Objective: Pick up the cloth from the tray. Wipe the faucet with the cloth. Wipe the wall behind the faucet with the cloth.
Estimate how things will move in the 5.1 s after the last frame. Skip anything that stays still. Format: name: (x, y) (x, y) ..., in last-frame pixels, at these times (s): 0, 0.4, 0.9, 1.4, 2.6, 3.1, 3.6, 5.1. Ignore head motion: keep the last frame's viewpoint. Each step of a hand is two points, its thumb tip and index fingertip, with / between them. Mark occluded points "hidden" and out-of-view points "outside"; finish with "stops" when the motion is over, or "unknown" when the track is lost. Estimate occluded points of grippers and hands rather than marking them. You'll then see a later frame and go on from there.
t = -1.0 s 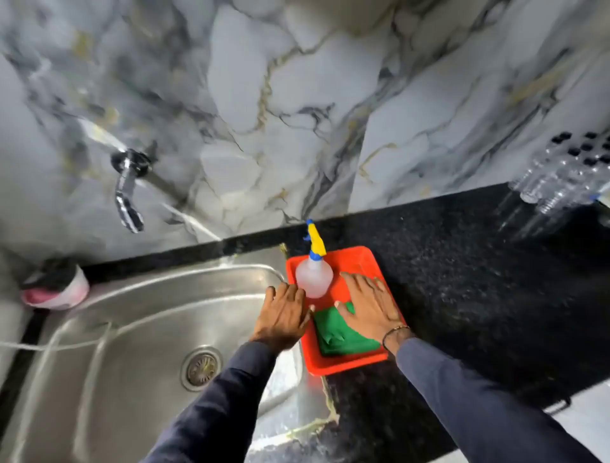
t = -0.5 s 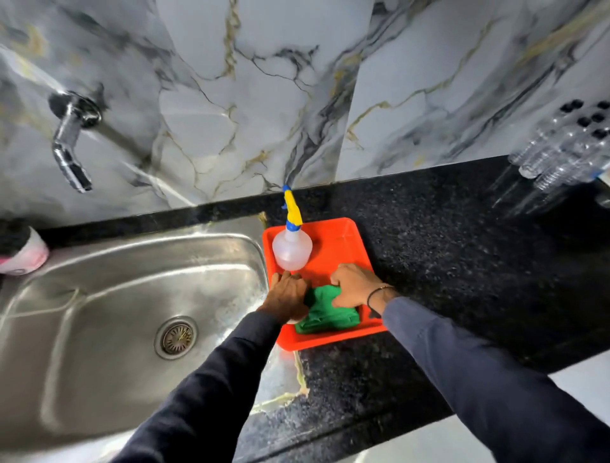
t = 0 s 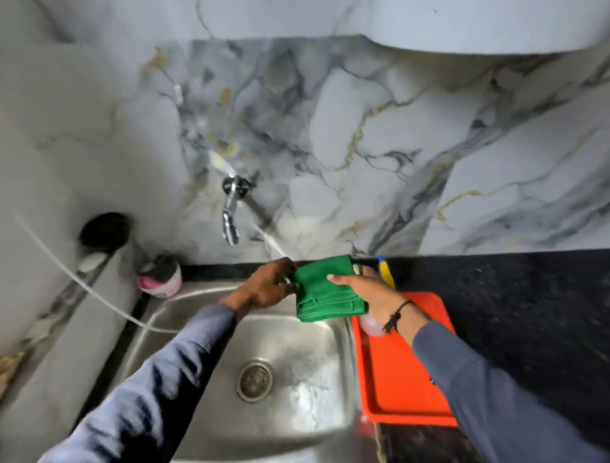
green cloth: (328, 289) (252, 195) (220, 180) (213, 194) (201, 263) (218, 186) (229, 196) (201, 267)
left hand: (294, 289)/(297, 275) (181, 177)/(187, 149) (197, 153)/(204, 123) (196, 151)/(203, 122) (205, 253)/(215, 250) (246, 204)/(232, 182) (221, 194)/(242, 190) (196, 257)/(205, 255)
right hand: (327, 285)/(327, 281) (253, 191)/(259, 188) (215, 199)/(246, 177) (220, 217)/(242, 183) (224, 237)/(240, 226) (233, 119)/(217, 70) (228, 119)/(217, 78) (211, 181)/(243, 166)

